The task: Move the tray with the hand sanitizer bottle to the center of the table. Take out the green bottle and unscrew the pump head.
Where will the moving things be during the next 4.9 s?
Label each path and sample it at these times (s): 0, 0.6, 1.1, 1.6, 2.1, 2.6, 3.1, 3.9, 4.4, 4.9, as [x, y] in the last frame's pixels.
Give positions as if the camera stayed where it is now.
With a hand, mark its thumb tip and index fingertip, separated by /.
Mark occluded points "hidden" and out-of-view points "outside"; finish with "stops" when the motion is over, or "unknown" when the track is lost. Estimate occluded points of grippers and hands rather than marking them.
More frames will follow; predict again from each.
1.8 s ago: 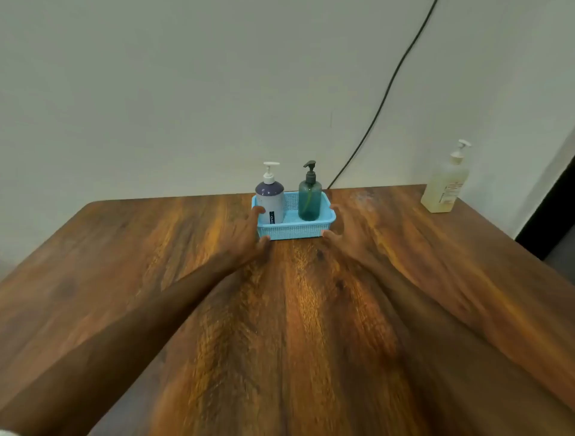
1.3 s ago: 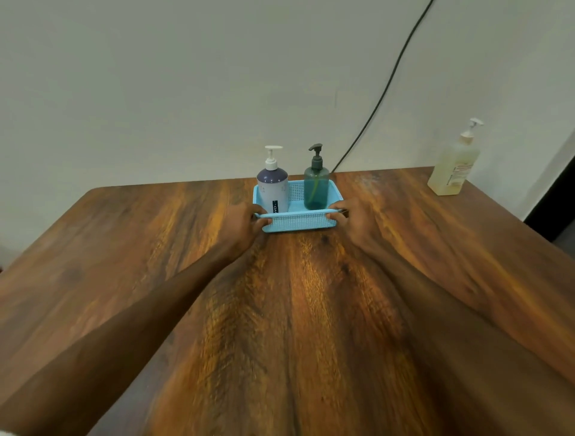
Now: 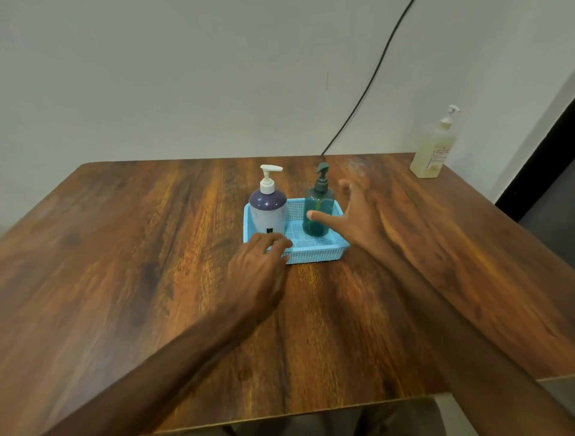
dark green bottle: [318, 212] [372, 234] [374, 274] [373, 278] [365, 273] [362, 275] [361, 276] [362, 275] stops
green pump head with yellow tube: [322, 180] [386, 191] [382, 244] [375, 240] [375, 241] [379, 240] [379, 245] [376, 241] [386, 234] [461, 144]
left hand: [288, 261]/[287, 244] [325, 232]/[323, 224] [383, 255]/[387, 244] [398, 248]/[366, 240] [394, 284]/[365, 242] [386, 288]/[367, 247] [380, 288]/[362, 249] [380, 289]/[363, 247] [383, 290]/[364, 248] [386, 292]/[365, 248]
right hand: [309, 214]/[338, 184] [361, 236]/[384, 196] [364, 283]/[385, 242] [355, 280]/[381, 243] [373, 289]/[393, 243] [365, 248]/[379, 233] [370, 250]/[378, 230] [365, 255]/[377, 229] [372, 247]/[388, 222] [458, 132]/[454, 122]

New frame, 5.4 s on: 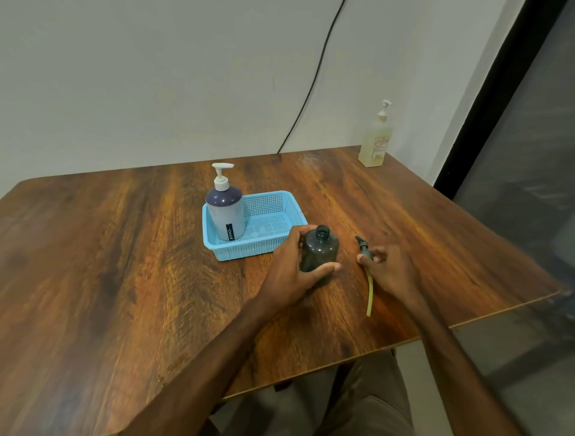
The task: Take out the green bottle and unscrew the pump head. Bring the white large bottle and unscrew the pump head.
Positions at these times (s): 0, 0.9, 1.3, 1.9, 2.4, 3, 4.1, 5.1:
green pump head with yellow tube: [367, 260] [356, 283] stops
large translucent white bottle: [376, 143] [376, 143] [376, 143] [376, 143] [376, 140] [403, 174] [413, 254] [415, 255]
white pump head with tube: [384, 111] [384, 111] [384, 111] [384, 111] [383, 109] [422, 124] [436, 202] [435, 203]
left hand: [336, 267]/[314, 232] [330, 221]/[316, 197] [343, 186]/[334, 172] [332, 216]/[337, 188] [330, 216]/[337, 187] [328, 194]/[323, 194] [419, 212]/[416, 205] [443, 203]/[411, 210]
right hand: [360, 254]/[366, 255] [367, 222]/[371, 224] [368, 185]/[376, 185] [360, 153]/[387, 148] [365, 146]/[387, 141] [380, 189]/[402, 176] [393, 237]/[410, 207] [393, 243]/[420, 210]

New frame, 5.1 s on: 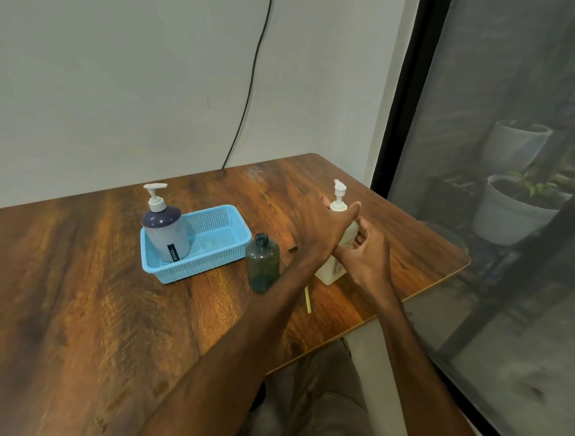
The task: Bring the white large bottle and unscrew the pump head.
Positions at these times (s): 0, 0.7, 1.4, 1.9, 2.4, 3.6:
white pump head with tube: [339, 201] [336, 201] [334, 204] [334, 202] [334, 203] [354, 159]
left hand: [362, 201]/[336, 210] [353, 244]/[327, 209] stops
right hand: [324, 241]/[346, 209] [322, 210]/[342, 200] [333, 217]/[343, 195] [338, 218]/[343, 192] [326, 218]/[340, 196] [347, 167]/[361, 147]

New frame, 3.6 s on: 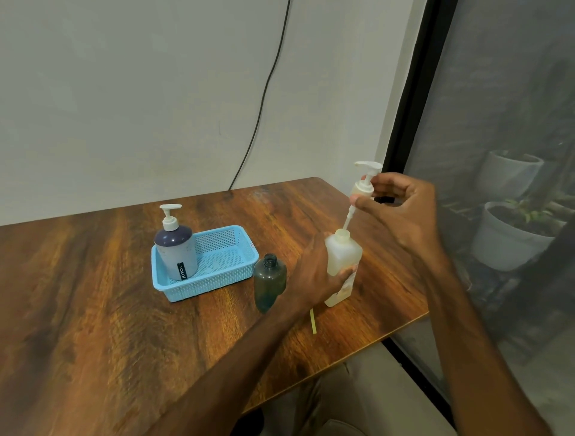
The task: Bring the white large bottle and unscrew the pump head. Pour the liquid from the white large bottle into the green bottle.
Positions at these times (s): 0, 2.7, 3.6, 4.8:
dark green bottle: [270, 283] [270, 283] [259, 282] [224, 291]
large translucent white bottle: [341, 268] [337, 268] [332, 278] [299, 280]
white pump head with tube: [363, 188] hidden hidden [330, 251]
left hand: [353, 266]/[331, 234] [303, 274]/[275, 236] [285, 294]/[263, 257] [252, 299]/[253, 256]
right hand: [354, 194]/[367, 176] [317, 274]/[351, 247] [316, 288]/[341, 250] [288, 302]/[305, 255]

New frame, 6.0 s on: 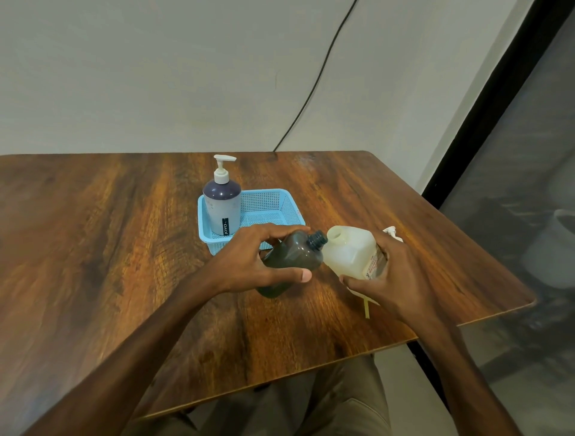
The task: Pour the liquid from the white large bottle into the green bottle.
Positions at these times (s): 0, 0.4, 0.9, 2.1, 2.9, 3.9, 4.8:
dark green bottle: [291, 260] [291, 261] [296, 257] [307, 257] [306, 259] [306, 264] [306, 265]
large translucent white bottle: [353, 257] [353, 256] [359, 246] [364, 238] [362, 240] [360, 244] [359, 246]
left hand: [306, 270]/[304, 228] [307, 272]/[305, 232] [312, 269]/[308, 229] [322, 271]/[319, 224] [321, 274]/[316, 226] [318, 281]/[310, 232] [317, 282]/[310, 233]
right hand: [341, 277]/[363, 234] [344, 278]/[363, 236] [353, 274]/[370, 237] [360, 257]/[368, 217] [363, 263]/[373, 221] [358, 263]/[365, 219] [358, 267]/[362, 226]

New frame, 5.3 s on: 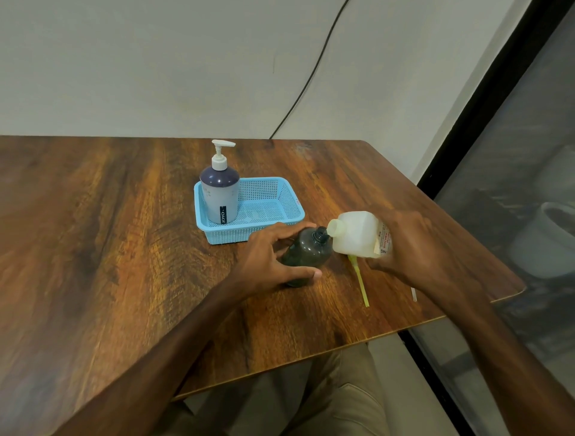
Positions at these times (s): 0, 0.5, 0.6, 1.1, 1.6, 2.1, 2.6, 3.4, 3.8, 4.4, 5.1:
right hand: [359, 257]/[364, 212] [362, 258]/[366, 214] [363, 257]/[366, 215] [365, 257]/[366, 212] [368, 259]/[372, 213] [372, 258]/[373, 215] [364, 254]/[364, 219] [366, 252]/[363, 220] stops

